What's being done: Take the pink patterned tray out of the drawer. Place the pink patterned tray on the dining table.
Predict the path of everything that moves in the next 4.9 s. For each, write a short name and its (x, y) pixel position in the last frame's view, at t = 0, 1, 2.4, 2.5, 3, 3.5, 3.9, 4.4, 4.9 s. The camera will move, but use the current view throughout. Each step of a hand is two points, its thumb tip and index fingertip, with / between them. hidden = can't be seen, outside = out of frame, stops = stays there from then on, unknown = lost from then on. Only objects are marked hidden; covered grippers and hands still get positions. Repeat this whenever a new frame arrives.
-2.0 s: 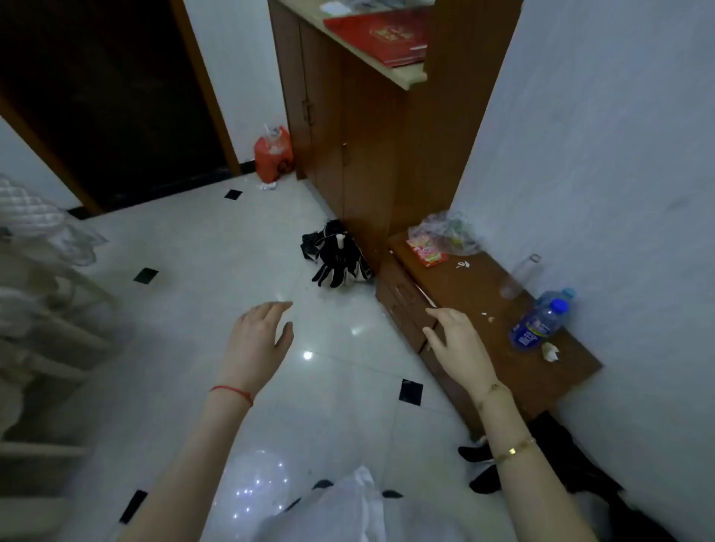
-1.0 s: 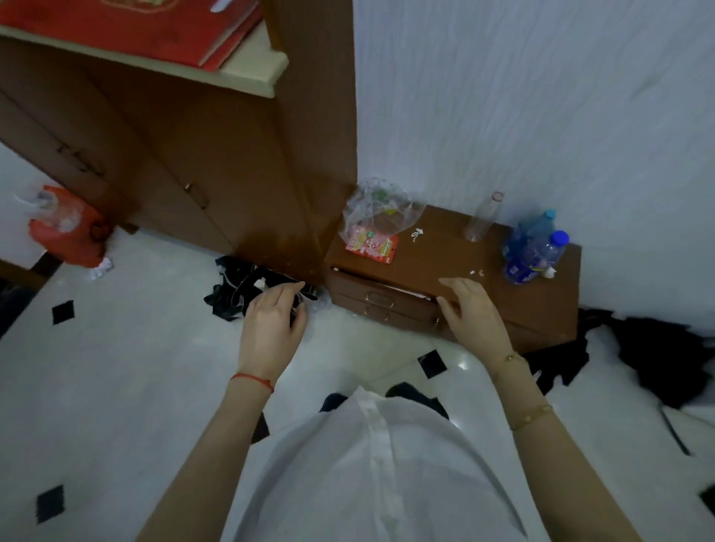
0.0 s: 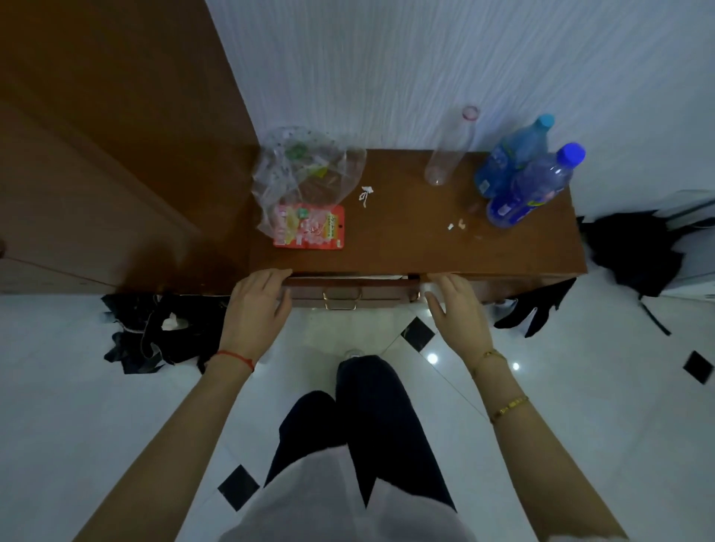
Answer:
pink floral tray: hidden (351, 282) (349, 305) (349, 304) (350, 304) (352, 321) (353, 349) (446, 485) outside
wooden drawer with white interior: (344, 287) (339, 297) (334, 321) stops
left hand: (285, 294)/(287, 275) (292, 304)/(288, 292) (304, 310)/(294, 304) (304, 309)/(293, 310) (307, 327)/(294, 332) (308, 343)/(298, 329) (277, 389)/(278, 361) outside/(282, 501) outside
right hand: (429, 293)/(431, 277) (399, 305)/(406, 294) (391, 320)/(399, 310) (390, 321)/(399, 311) (393, 320)/(399, 311) (412, 347)/(410, 342) (427, 410)/(436, 406) outside outside

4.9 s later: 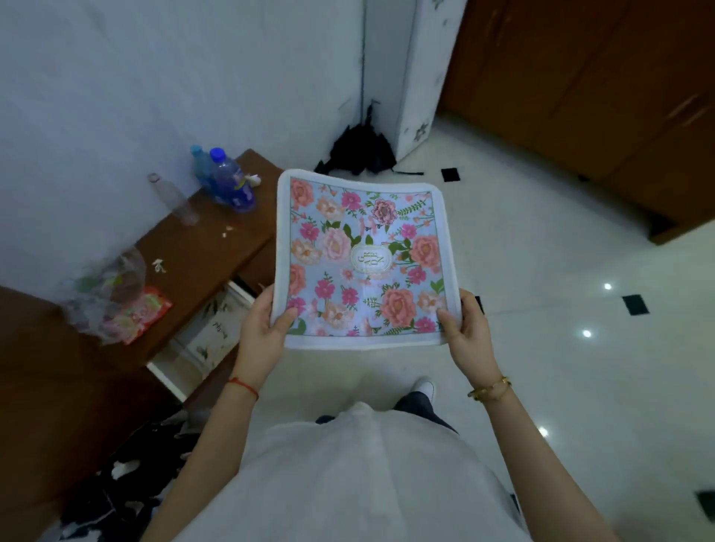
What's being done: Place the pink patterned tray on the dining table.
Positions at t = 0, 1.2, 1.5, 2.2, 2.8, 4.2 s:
pink floral tray: (366, 259) outside outside outside outside hidden
left hand: (296, 309)/(294, 283) outside outside outside outside unknown
right hand: (441, 309)/(442, 295) outside outside outside outside unknown

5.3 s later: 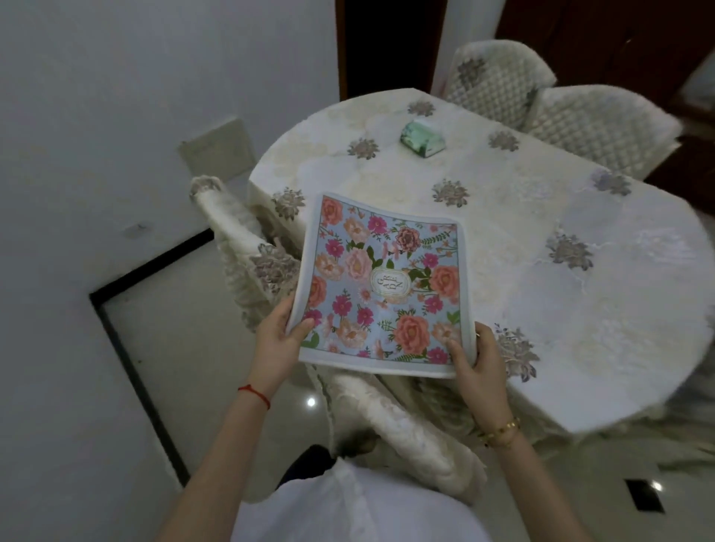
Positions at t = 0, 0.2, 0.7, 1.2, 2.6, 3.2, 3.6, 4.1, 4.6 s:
pink floral tray: (384, 286) (413, 272) (459, 269) (471, 283) (466, 291) (468, 294) (467, 289) stops
left hand: (313, 319)/(312, 290) (344, 284)/(349, 264) (402, 256)/(408, 247) (415, 271)/(419, 261) (473, 246)/(483, 235) (460, 246)/(463, 227) (456, 275)/(468, 259) (426, 275)/(436, 255) (411, 290)/(421, 269)
right hand: (449, 339)/(458, 328) (460, 328)/(473, 319) (484, 320)/(499, 317) (494, 329)/(504, 333) (488, 260)/(502, 248) (520, 282)/(539, 274) (486, 291)/(504, 278) (497, 323)/(523, 313) (477, 340)/(503, 329)

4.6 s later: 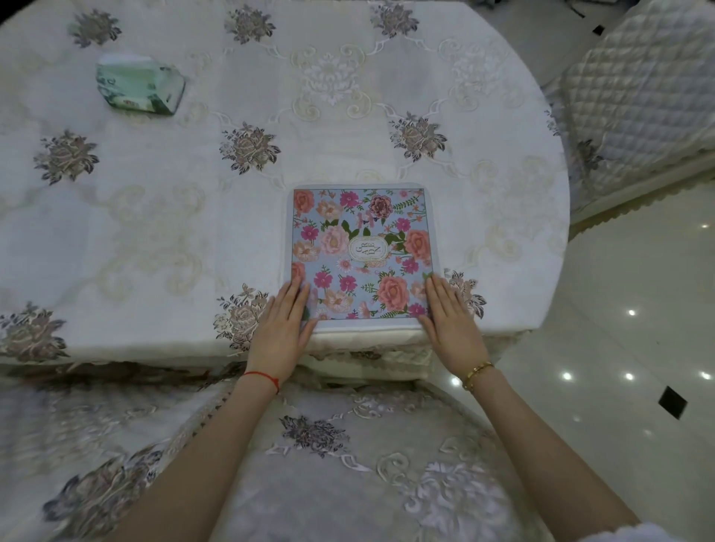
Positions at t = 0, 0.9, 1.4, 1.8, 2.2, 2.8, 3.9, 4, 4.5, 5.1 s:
left hand: (314, 318)/(303, 282) (317, 282)/(307, 249) (336, 214)/(328, 185) (315, 217)/(298, 188) (325, 242)/(319, 214) (334, 301)/(323, 270) (310, 316)/(302, 282) (316, 297)/(307, 262) (335, 217)/(330, 190) (317, 252)/(306, 221)
right hand: (420, 313)/(431, 279) (404, 268)/(411, 237) (350, 217)/(355, 187) (400, 216)/(416, 187) (378, 236)/(385, 207) (375, 296)/(383, 261) (422, 306)/(429, 276) (408, 285)/(418, 252) (349, 217)/(356, 187) (391, 241)/(402, 212)

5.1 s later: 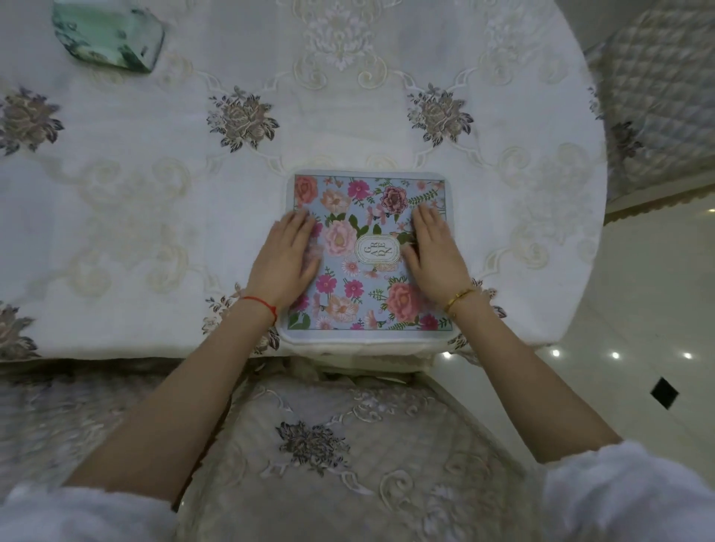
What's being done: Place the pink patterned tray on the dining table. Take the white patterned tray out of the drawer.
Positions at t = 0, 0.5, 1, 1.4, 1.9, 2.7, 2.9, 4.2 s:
left hand: (320, 252)/(309, 215) (307, 306)/(293, 266) (305, 337)/(299, 300) (341, 373)/(349, 339) (555, 505)/(561, 474) outside outside outside
right hand: (405, 241)/(419, 208) (423, 306)/(445, 269) (438, 343)/(455, 307) (511, 410)/(517, 386) outside outside outside outside

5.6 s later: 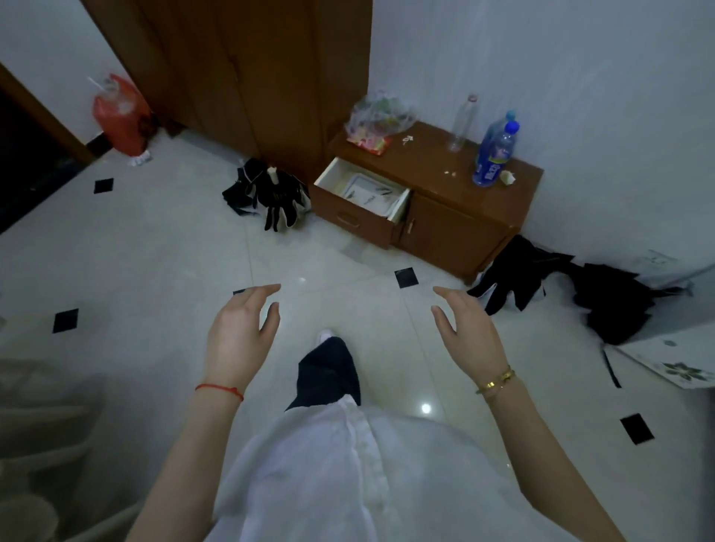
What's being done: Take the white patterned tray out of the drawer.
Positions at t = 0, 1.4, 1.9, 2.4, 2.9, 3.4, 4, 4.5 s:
white floral tray with lettering: (372, 194) (372, 194) (372, 194) (366, 195) (367, 197) (361, 189) (365, 152) (401, 126)
left hand: (271, 308)/(275, 290) (329, 91)/(334, 84) (338, 159)/(339, 158) (337, 190)/(332, 192) (334, 194)/(333, 192) (325, 185)/(330, 180) (317, 144)/(325, 136) (347, 107)/(367, 92)
right hand: (436, 310)/(439, 291) (402, 127)/(407, 125) (389, 182)/(394, 182) (385, 203)/(393, 200) (388, 210)/(395, 205) (382, 208)/(387, 205) (383, 185)/(393, 180) (395, 172)/(409, 169)

